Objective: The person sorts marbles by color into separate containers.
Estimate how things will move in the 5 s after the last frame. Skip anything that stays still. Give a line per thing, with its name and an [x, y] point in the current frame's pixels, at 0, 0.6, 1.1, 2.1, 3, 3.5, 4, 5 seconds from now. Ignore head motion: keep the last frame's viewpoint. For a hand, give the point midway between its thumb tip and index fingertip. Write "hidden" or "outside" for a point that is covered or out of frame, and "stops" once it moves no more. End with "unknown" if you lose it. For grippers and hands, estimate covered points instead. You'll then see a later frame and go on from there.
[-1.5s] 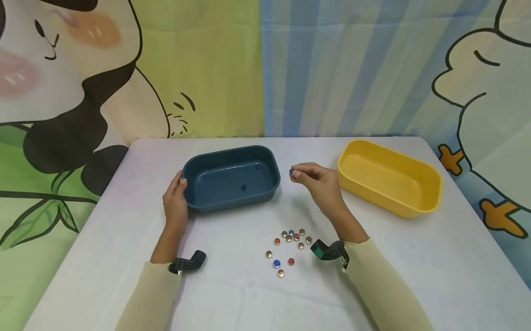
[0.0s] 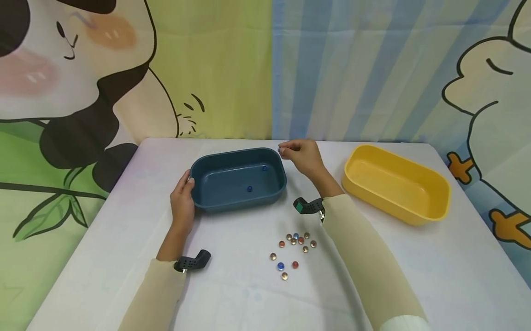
blue marble: [280, 151] [276, 152] [275, 153] [238, 194] stops
right hand: [279, 148] [273, 153] [272, 152] [273, 154] [278, 157] [276, 170] [275, 196] [276, 256]

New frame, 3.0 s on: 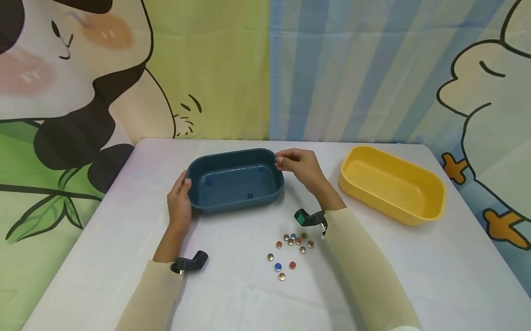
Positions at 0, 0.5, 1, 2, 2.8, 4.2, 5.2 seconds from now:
blue marble: [278, 267] [278, 267] [278, 267] [278, 267] [278, 267] [276, 269] [275, 252]
right hand: [275, 157] [274, 171] [272, 197] [274, 256] [275, 268] [271, 274] [272, 254]

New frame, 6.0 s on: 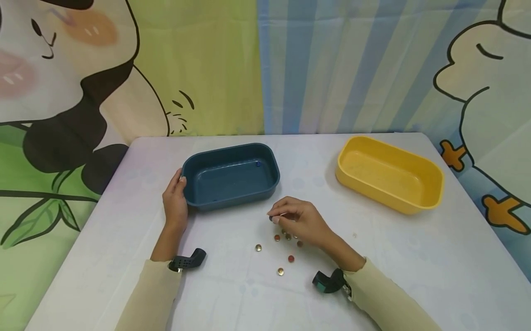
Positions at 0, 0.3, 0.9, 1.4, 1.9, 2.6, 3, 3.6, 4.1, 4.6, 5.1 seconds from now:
blue marble: [271, 218] [272, 206] [273, 192] [274, 178] [272, 171] [268, 162] [264, 156] [256, 151] [246, 149] [247, 169] [248, 191]
right hand: [270, 219] [271, 207] [273, 191] [274, 175] [273, 168] [270, 159] [266, 153] [257, 149] [248, 149] stops

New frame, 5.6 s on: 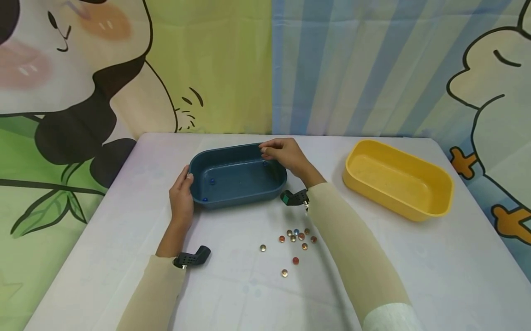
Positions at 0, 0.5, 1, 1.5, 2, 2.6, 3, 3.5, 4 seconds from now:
right hand: [259, 148] [261, 153] [265, 159] [271, 174] [281, 189] [292, 211] [294, 219] [293, 229] [293, 234]

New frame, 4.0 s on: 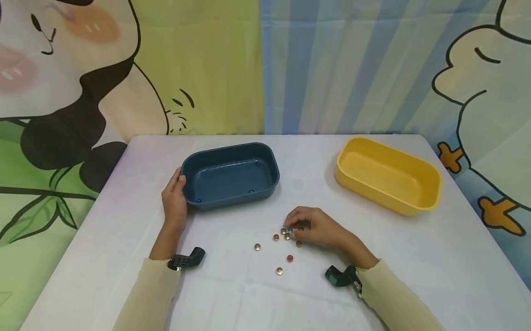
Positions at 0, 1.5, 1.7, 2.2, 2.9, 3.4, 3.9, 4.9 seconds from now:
blue marble: [290, 230] [291, 225] [292, 222] [295, 211] [294, 198] [291, 186] [287, 175] [279, 159]
right hand: [286, 232] [289, 225] [290, 221] [295, 211] [294, 196] [291, 185] [287, 171] [278, 154]

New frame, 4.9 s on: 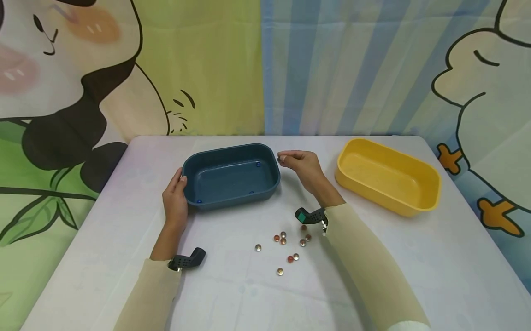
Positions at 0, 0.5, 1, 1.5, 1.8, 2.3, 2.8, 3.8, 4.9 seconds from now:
blue marble: [280, 160] [274, 152] [261, 149] [258, 149] [260, 148] [238, 167] [215, 187] stops
right hand: [279, 155] [273, 149] [261, 148] [256, 148] [258, 148] [258, 148] [258, 148] [276, 154] [357, 173]

